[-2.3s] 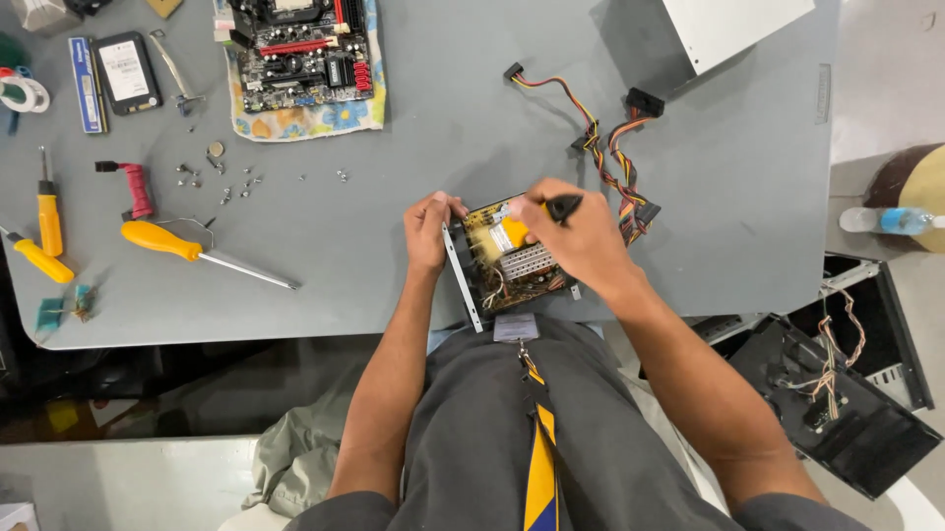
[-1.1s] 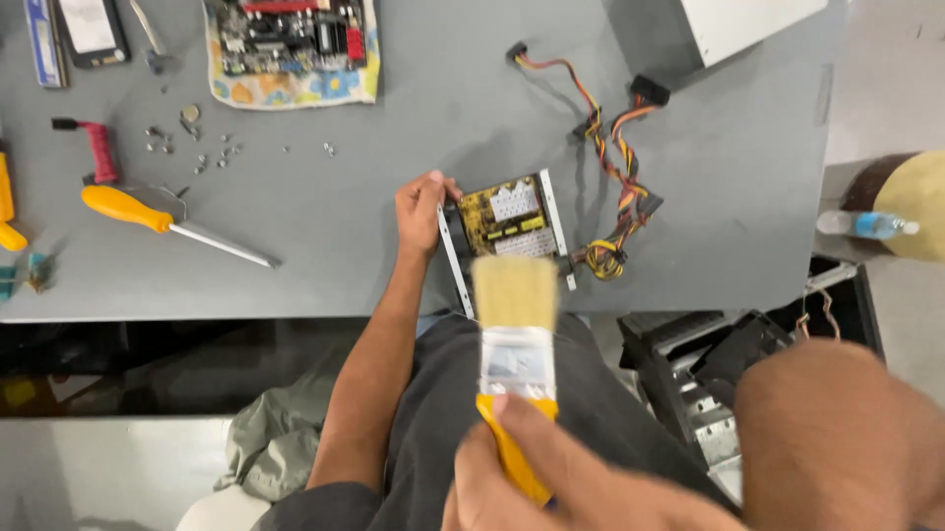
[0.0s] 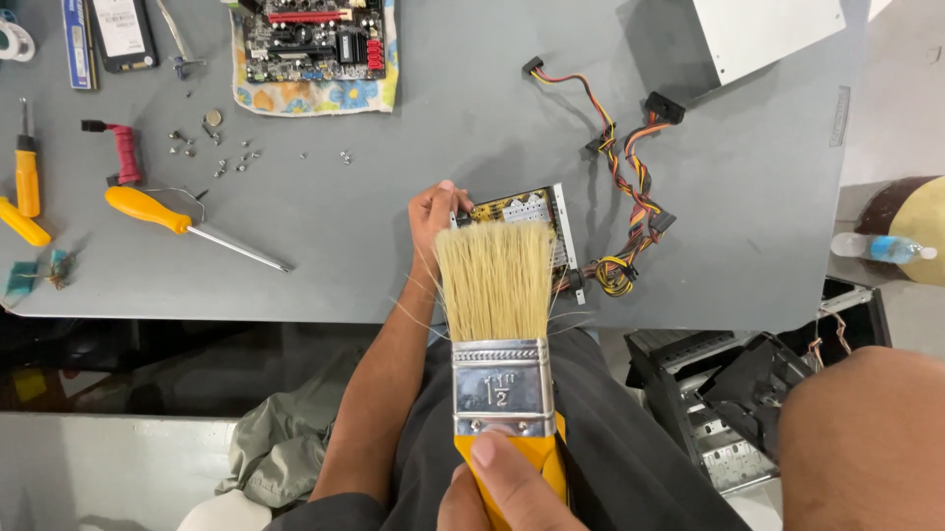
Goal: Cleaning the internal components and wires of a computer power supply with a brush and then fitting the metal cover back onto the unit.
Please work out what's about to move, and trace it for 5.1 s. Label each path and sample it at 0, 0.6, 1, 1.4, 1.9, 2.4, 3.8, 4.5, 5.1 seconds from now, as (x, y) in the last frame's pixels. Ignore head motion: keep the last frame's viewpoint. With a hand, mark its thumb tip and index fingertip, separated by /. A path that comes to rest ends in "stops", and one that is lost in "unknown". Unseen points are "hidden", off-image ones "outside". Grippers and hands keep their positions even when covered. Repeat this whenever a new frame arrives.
yellow-handled paintbrush: (502, 383) (503, 366) (508, 367) (515, 364) (512, 360) hidden (578, 294) (625, 292) (610, 305)
power supply unit with wires: (520, 211) (561, 234) (560, 231) (565, 238) (567, 235) (557, 237) (517, 237) (511, 214) (506, 217)
left hand: (449, 183)/(455, 219) (447, 181)/(446, 218) (449, 184)/(455, 220) (449, 183)/(458, 216) (451, 177)/(439, 214) (451, 180)/(456, 214) (433, 174)/(448, 210) (418, 162)/(438, 193) (410, 174)/(423, 204)
right hand: (503, 426)/(475, 434) (517, 399)/(497, 450) (518, 382)/(508, 461) (524, 380)/(527, 479) (521, 394)/(531, 496) unknown

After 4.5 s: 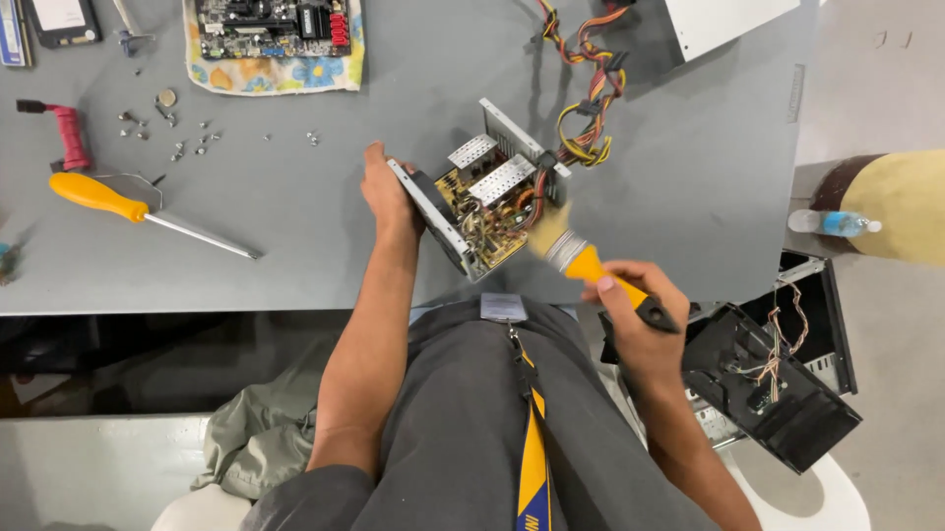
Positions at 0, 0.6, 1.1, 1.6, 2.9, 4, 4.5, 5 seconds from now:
yellow-handled paintbrush: (592, 268) (577, 288) (568, 320) (564, 271) (552, 262) (589, 274) (652, 209) (652, 209)
power supply unit with wires: (480, 195) (475, 197) (472, 195) (466, 196) (482, 196) (481, 196) (494, 219) (509, 215)
grey metal power supply cover: (709, 27) (709, 27) (709, 27) (709, 27) (709, 27) (709, 27) (709, 27) outside
left hand: (384, 143)/(406, 175) (376, 155)/(390, 185) (372, 160)/(384, 188) (372, 160)/(391, 183) (384, 160)/(412, 194) (379, 169)/(414, 200) (425, 242)/(433, 238) (465, 269)/(455, 244)
right hand: (613, 272)/(610, 269) (598, 280)/(586, 278) (601, 288)/(581, 302) (583, 260)/(576, 258) (568, 260)/(563, 257) (595, 243)/(602, 254) (682, 133)/(733, 124) (714, 53)/(725, 53)

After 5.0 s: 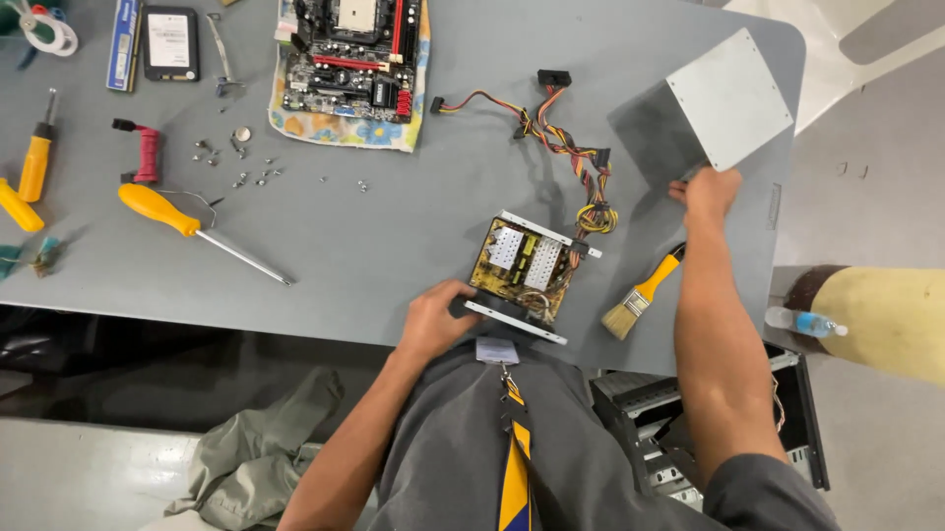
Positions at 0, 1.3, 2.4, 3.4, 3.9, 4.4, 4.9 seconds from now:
power supply unit with wires: (526, 274) (508, 255) (510, 243) (510, 229) (510, 228) (512, 225) hidden
grey metal power supply cover: (712, 106) (578, 272) (575, 262) (577, 249) (575, 247) (578, 245) (577, 239)
left hand: (479, 318)/(473, 295) (541, 280)/(508, 243) (539, 253)/(510, 232) (540, 243)/(509, 224) (537, 237)/(508, 223) (541, 234)/(508, 217) (546, 213)/(521, 167)
right hand: (709, 164)/(718, 164) (647, 290)/(629, 270) (608, 266)/(610, 261) (600, 248)/(609, 244) (595, 244)/(610, 240) (600, 236)/(612, 231) (606, 233)/(613, 230)

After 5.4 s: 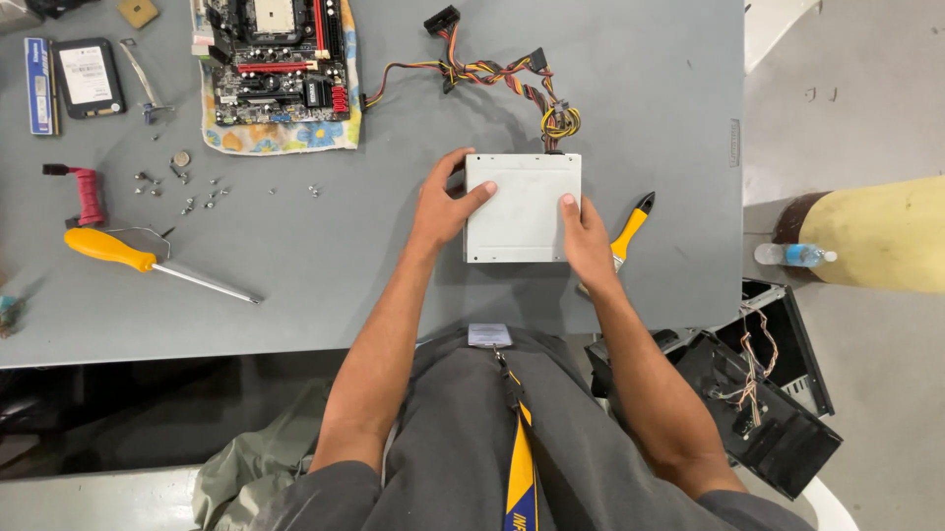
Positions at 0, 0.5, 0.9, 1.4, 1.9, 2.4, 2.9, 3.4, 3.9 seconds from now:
grey metal power supply cover: (523, 208) (521, 213) (520, 215) (521, 209) (521, 205) (529, 203) (560, 206) (563, 215) (578, 227)
left hand: (496, 187)/(474, 153) (498, 203)/(460, 175) (500, 208)/(458, 171) (501, 206)/(458, 168) (474, 179)/(461, 154) (477, 194)/(483, 173) (525, 169)/(512, 132) (520, 171)/(517, 135) (510, 169)/(508, 133)
right hand: (562, 189)/(573, 191) (548, 199)/(565, 195) (542, 206)/(561, 198) (535, 203)/(562, 184) (555, 195)/(564, 183) (568, 207)/(593, 183) (561, 196)/(592, 141) (604, 137)/(597, 169) (606, 136)/(625, 184)

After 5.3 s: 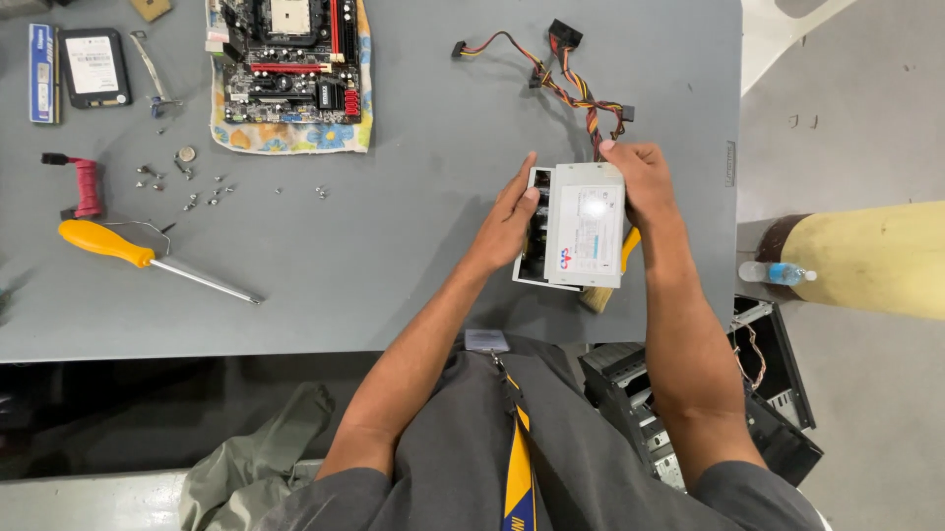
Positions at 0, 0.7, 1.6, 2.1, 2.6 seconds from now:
grey metal power supply cover: (585, 226) (547, 226) (549, 230) (531, 226) (520, 231)
left hand: (533, 189)/(533, 153) (512, 190)/(515, 159) (527, 202)/(527, 159) (496, 181)/(476, 172) (498, 202)/(470, 197)
right hand: (602, 144)/(625, 183) (562, 175)/(570, 154) (551, 188)/(563, 169) (589, 185)/(618, 170) (577, 218)/(560, 232)

